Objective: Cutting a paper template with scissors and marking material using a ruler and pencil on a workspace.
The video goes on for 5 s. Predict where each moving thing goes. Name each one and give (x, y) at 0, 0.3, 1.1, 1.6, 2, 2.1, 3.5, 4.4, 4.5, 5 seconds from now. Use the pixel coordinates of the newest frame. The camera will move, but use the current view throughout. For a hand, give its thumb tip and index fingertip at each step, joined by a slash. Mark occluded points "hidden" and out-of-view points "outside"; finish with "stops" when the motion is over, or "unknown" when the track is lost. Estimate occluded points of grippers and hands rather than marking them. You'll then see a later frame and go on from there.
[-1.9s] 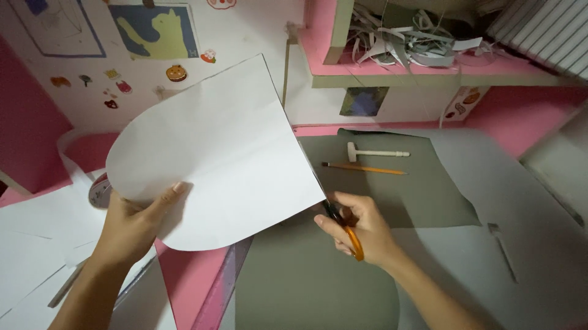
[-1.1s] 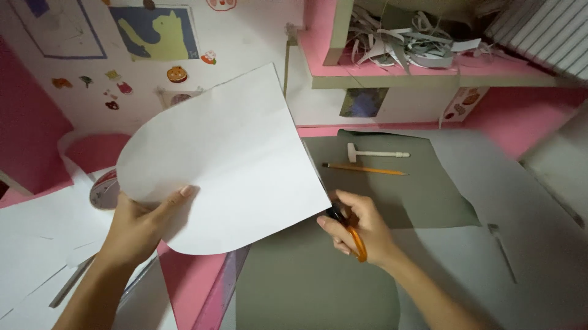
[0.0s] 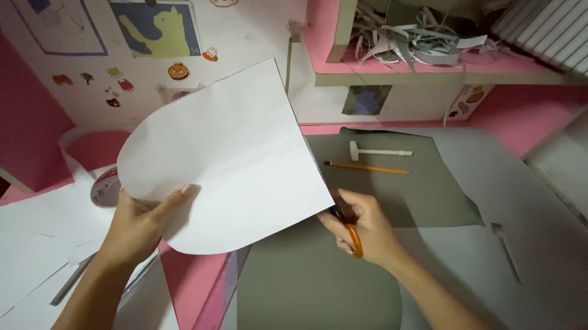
white paper template with grey-green backing piece: (227, 166) (227, 165) (237, 171) (233, 172) (244, 181) (244, 182) (252, 190) (255, 196) stops
orange-handled scissors: (334, 208) (335, 208) (341, 207) (339, 205) (342, 204) (341, 204) (344, 204) stops
left hand: (192, 187)/(188, 164) (193, 188)/(185, 161) (203, 191)/(195, 161) (199, 190)/(191, 161) (206, 195)/(200, 165) (207, 196)/(199, 165) (215, 201)/(203, 160) (217, 204)/(190, 163) (217, 204)/(192, 163) (216, 204)/(187, 161)
right hand: (316, 217)/(317, 221) (317, 216)/(319, 219) (326, 221)/(337, 224) (324, 222)/(325, 224) (326, 222)/(320, 215) (327, 224)/(316, 211) (333, 218)/(319, 209) (326, 211)/(319, 203) (327, 213)/(321, 203) (333, 216)/(316, 195)

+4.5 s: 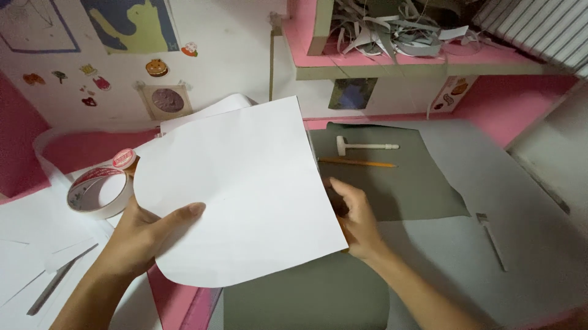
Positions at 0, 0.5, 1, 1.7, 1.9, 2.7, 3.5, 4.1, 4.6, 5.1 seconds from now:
white paper template with grey-green backing piece: (239, 195) (237, 195) (243, 203) (248, 210) (247, 209) (252, 219) (250, 221) (254, 235) (245, 276) (263, 205)
orange-handled scissors: (334, 200) (334, 201) (336, 199) (338, 197) (337, 195) (340, 192) (339, 191) (341, 192) (323, 216) (348, 175)
left hand: (198, 206)/(172, 163) (197, 205)/(166, 161) (203, 210)/(195, 167) (208, 214)/(203, 178) (207, 213)/(206, 179) (213, 219)/(215, 185) (212, 219)/(219, 191) (213, 224)/(217, 195) (218, 253)/(192, 245) (201, 214)/(203, 204)
right hand: (313, 211)/(307, 201) (320, 213)/(303, 193) (314, 205)/(307, 196) (314, 199)/(308, 191) (313, 202)/(307, 191) (322, 204)/(316, 179) (316, 202)/(314, 185) (318, 198)/(317, 177) (306, 232)/(301, 212) (323, 189)/(329, 178)

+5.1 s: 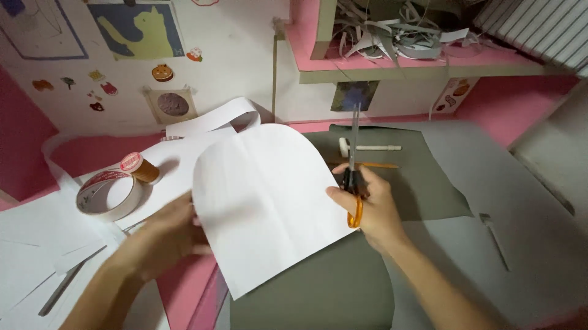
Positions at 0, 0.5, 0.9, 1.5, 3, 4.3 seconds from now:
white paper template with grey-green backing piece: (268, 207) (262, 211) (254, 213) (252, 233) (223, 188) outside
orange-handled scissors: (352, 176) (346, 181) (353, 176) (338, 190) (361, 203) (363, 209)
left hand: (207, 216)/(209, 206) (226, 224)/(229, 204) (228, 221)/(222, 193) (228, 231)/(225, 205) (190, 215)/(192, 182) (318, 325)/(325, 270)
right hand: (327, 191)/(332, 179) (322, 204)/(328, 177) (325, 195)/(330, 173) (312, 225)/(316, 199) (372, 216)/(362, 197) outside/(295, 293)

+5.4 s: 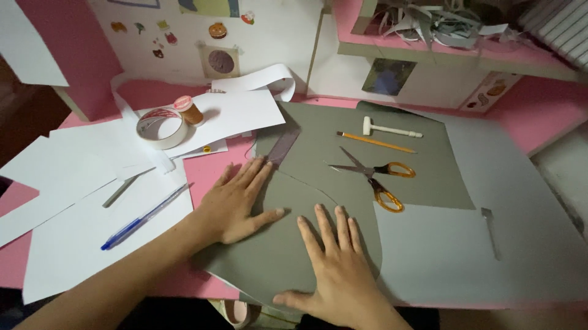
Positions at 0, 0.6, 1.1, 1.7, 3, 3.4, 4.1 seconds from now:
white paper template with grey-green backing piece: (287, 237) (282, 248) (280, 247) (274, 261) (273, 183) (280, 185) (303, 160)
left hand: (283, 213)/(270, 164) (305, 276)/(305, 216) (254, 268)/(266, 223) (210, 265)/(229, 258) (235, 181)/(243, 184) (238, 182)/(247, 190) (247, 163)/(263, 155)
right hand: (276, 302)/(302, 220) (279, 305)/(303, 220) (276, 309)/(300, 222) (316, 312)/(293, 243) (366, 163)/(361, 148) (372, 160)/(367, 149) (347, 184)/(342, 163)

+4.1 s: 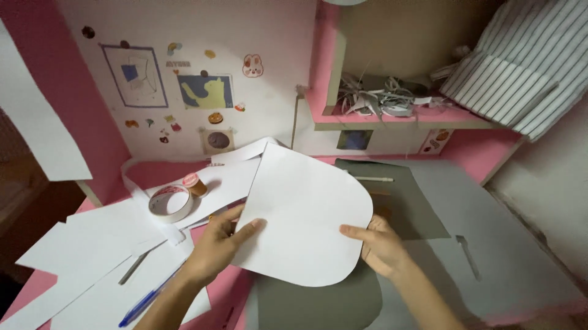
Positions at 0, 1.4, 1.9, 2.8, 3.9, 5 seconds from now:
white paper template with grey-green backing piece: (303, 215) (273, 215) (258, 205) (260, 211) (258, 211) (265, 215)
orange-handled scissors: hidden (368, 217) (372, 200) (330, 217) (331, 224) (333, 221)
left hand: (261, 223)/(272, 214) (257, 215)/(254, 202) (242, 208)/(238, 191) (244, 213)/(242, 213) (244, 212)/(241, 219) (250, 215)/(249, 212)
right hand: (340, 229)/(334, 212) (381, 232)/(368, 206) (379, 217)/(373, 200) (320, 229)/(313, 208) (320, 230)/(314, 211) (322, 227)/(316, 206)

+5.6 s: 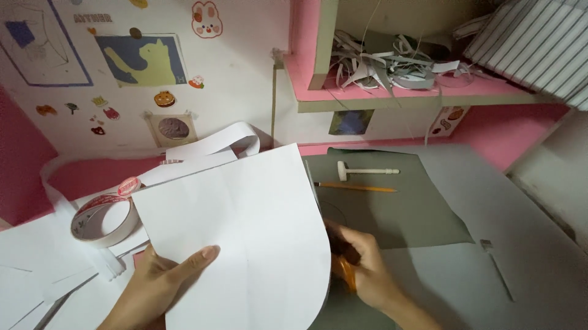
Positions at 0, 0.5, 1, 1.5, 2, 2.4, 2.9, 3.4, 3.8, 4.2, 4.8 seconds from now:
white paper template with grey-green backing piece: (239, 248) (239, 247) (239, 247) (245, 252) (246, 252) (254, 260) (252, 256) (254, 257) (256, 257) (224, 225) (230, 225)
orange-handled scissors: (334, 244) (334, 244) (333, 242) (341, 242) (340, 243) (342, 238) (344, 234) (343, 230) (344, 226) (327, 231) (325, 251)
left hand: (215, 243)/(213, 226) (219, 245)/(211, 227) (227, 247)/(213, 229) (224, 255)/(209, 231) (222, 253)/(214, 224) (226, 261)/(221, 229) (225, 258)/(220, 227) (227, 259)/(224, 230) (231, 257)/(231, 228) (198, 236)/(208, 228) (205, 238)/(213, 222)
right hand: (316, 252)/(308, 220) (317, 251)/(307, 218) (319, 249)/(307, 216) (324, 249)/(309, 212) (315, 243)/(310, 212) (322, 241)/(316, 208) (328, 241)/(317, 214) (331, 247)/(318, 209) (324, 247)/(330, 214) (319, 250)/(329, 227) (336, 247)/(327, 239)

